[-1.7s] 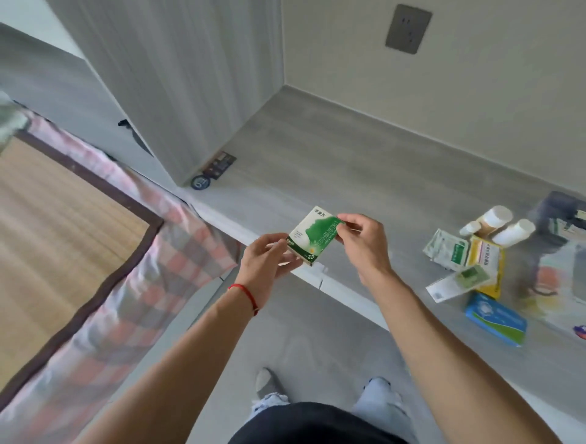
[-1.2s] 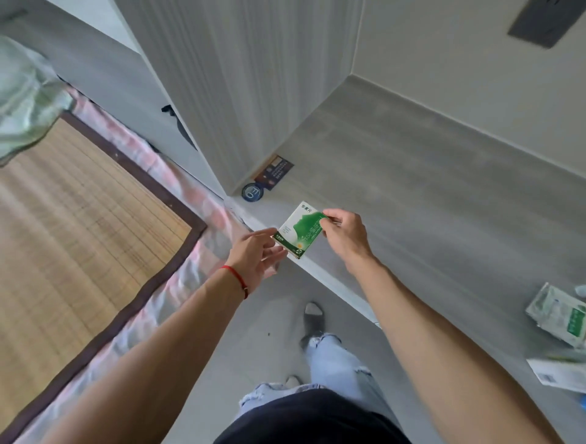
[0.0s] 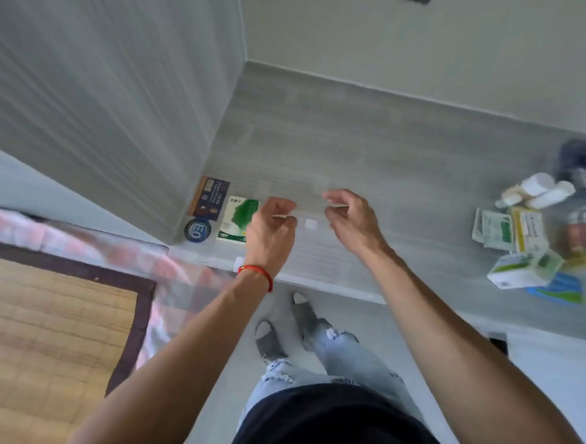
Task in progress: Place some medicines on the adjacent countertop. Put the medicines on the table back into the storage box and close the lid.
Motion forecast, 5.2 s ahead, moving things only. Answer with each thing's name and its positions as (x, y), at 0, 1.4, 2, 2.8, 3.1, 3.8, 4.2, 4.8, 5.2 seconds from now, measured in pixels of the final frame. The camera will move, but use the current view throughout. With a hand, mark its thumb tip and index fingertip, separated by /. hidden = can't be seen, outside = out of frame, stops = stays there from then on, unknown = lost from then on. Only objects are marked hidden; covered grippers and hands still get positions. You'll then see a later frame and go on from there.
white medicine box with barcode: (525, 269) (523, 260) outside outside outside stops
blue and green medicine box: (559, 287) (559, 287) (559, 287) (559, 287) (559, 287) (554, 287) (508, 287) (570, 259) outside
left hand: (290, 223)/(297, 211) (555, 278)/(541, 244) outside outside outside (568, 266)/outside (545, 289)/(523, 277) outside outside
right hand: (330, 210)/(324, 196) outside outside outside outside outside (575, 296)/(564, 275) outside outside

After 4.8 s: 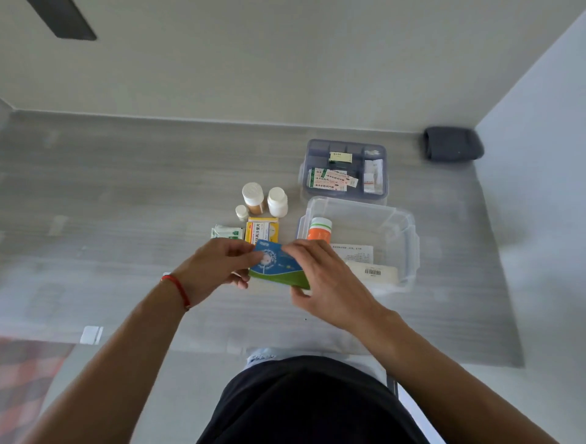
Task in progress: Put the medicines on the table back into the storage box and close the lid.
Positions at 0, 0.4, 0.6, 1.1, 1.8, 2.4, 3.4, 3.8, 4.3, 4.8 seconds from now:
blue and green medicine box: (279, 264) (364, 236) (356, 242) stops
slim white medicine box: (261, 232) (261, 232) (261, 232) (261, 232) (268, 229) (336, 231) (356, 254) (362, 261) stops
yellow medicine box: (262, 234) (262, 234) (262, 234) (262, 234) (262, 234) (262, 234) (262, 234) (262, 234) (262, 244) (254, 246)
left hand: (262, 259)/(264, 261) (288, 244)/(297, 237) (284, 249)/(292, 241) (252, 263)/(259, 255) (271, 247)/(264, 219) (327, 249)/(335, 222) (373, 253)/(371, 259) (257, 245)/(265, 237) (283, 272)/(255, 255) (256, 282)/(240, 254)
right hand: (292, 286)/(284, 247) (379, 255)/(371, 228) (375, 255)/(365, 232) (369, 253)/(356, 242) (357, 251)/(357, 252) (367, 244)/(368, 257) (413, 225)/(398, 224) (359, 218)/(347, 217) (358, 224)/(344, 223) (340, 217)/(329, 216)

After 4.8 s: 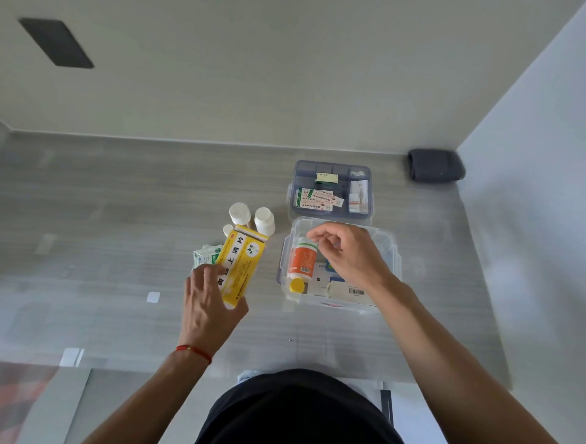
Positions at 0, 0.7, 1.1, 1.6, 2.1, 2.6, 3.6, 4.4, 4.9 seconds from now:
yellow medicine box: (238, 265) (336, 243) (358, 258) (358, 261) (348, 260) stops
tiny white bottle: (228, 230) (228, 230) (228, 230) (228, 230) (228, 230) (229, 232) (314, 274) (322, 293) (322, 293)
left hand: (240, 302)/(224, 274) (302, 271)/(312, 237) (326, 272)/(345, 241) (323, 267)/(340, 251) (311, 258)/(325, 256) (224, 251)/(223, 239) (311, 275)/(322, 263) (284, 247)/(304, 238) (255, 224)/(257, 195)
right hand: (322, 238)/(310, 236) (362, 228)/(354, 227) (399, 242)/(388, 240) (404, 257)/(392, 255) (365, 253)/(355, 251) (304, 236)/(295, 233) (364, 240)/(351, 237) (379, 246)/(363, 242) (338, 242)/(324, 243)

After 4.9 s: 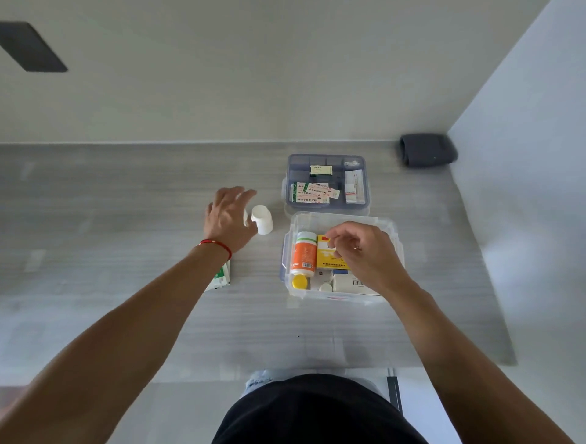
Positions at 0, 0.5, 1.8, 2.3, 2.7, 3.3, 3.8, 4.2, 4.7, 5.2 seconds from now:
tiny white bottle: (326, 287) (326, 287) (360, 248) (327, 253) (302, 263) (301, 274) (301, 266) (300, 272) stops
white pill bottle: (262, 219) (267, 218) (327, 275) (322, 282) stops
left hand: (253, 223)/(252, 193) (255, 219)/(266, 206) (327, 277)/(331, 260) (265, 256)/(285, 246) (266, 277)/(283, 264) (269, 279)/(283, 268) (266, 280)/(281, 268) (269, 281)/(283, 271) (261, 277)/(275, 266) (244, 224)/(241, 196)
right hand: (339, 235)/(326, 237) (330, 275)/(327, 272) (366, 249)/(381, 250) (335, 258)/(341, 253) (313, 265)/(314, 260) (307, 270)/(309, 270) (310, 259)/(308, 265) (304, 270)/(308, 271) (308, 270)/(307, 264) (337, 241)/(330, 241)

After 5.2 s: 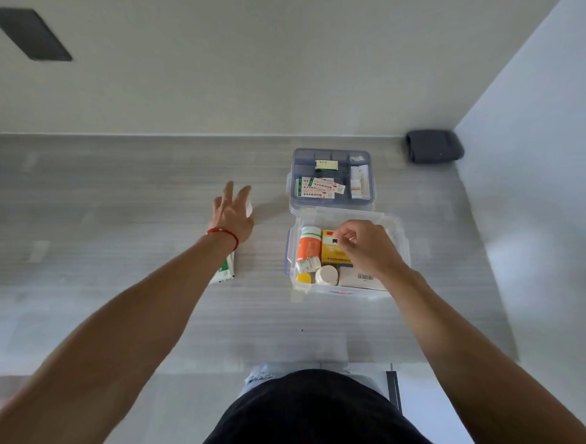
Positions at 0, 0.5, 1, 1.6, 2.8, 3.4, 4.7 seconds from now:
tan-labelled bottle with white cap: (247, 210) (246, 205) (332, 229) (341, 252) (343, 251) hidden (335, 254)
bunch of green and white sachets: (224, 268) (224, 268) (224, 268) (224, 268) (229, 243) (368, 240) (365, 244)
left hand: (249, 218)/(247, 189) (252, 208)/(247, 187) (340, 222)/(326, 209) (259, 248)/(268, 234) (233, 246)/(224, 237) (363, 237)/(355, 229) (321, 249)/(345, 241)
right hand: (343, 236)/(336, 236) (364, 230)/(357, 234) (334, 251)/(332, 233) (345, 260)/(340, 245) (384, 232)/(373, 230) (413, 224)/(399, 220) (358, 264)/(357, 248)

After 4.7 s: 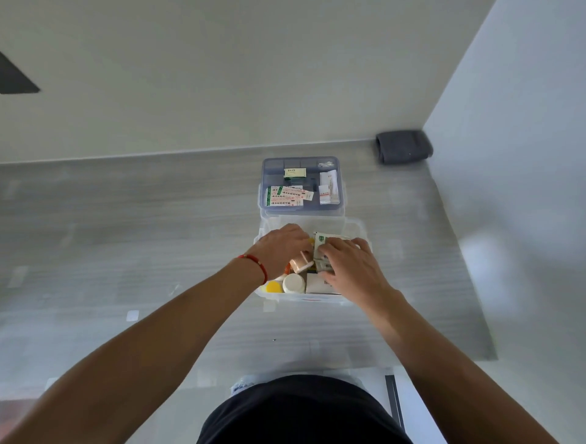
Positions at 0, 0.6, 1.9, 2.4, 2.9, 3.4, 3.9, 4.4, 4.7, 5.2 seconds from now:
tan-labelled bottle with white cap: (301, 261) (302, 248) (295, 252) (295, 252) hidden hidden hidden hidden hidden hidden
grey-blue compartment tray: (301, 184) (301, 184) (302, 184) (313, 169) (314, 253) (312, 257) stops
clear plastic lid with handle: hidden hidden hidden (294, 173) (294, 173) (294, 173) (294, 173) (307, 171) (306, 164) (305, 174)
left hand: (287, 256)/(311, 247) (307, 261)/(303, 230) (263, 191)/(256, 182) (261, 192)/(260, 171) (258, 260)/(258, 241) (262, 257)/(256, 243) (255, 232)/(250, 226) (273, 180)/(268, 187) (268, 179)/(269, 189) (250, 205)/(248, 206)
right hand: (324, 270)/(323, 254) (331, 264)/(328, 257) (342, 192)/(339, 185) (361, 182)/(363, 166) (364, 263)/(369, 250) (360, 259)/(373, 245) (359, 221)/(366, 219) (336, 187)/(341, 191) (340, 175)/(341, 176) (357, 198)/(363, 189)

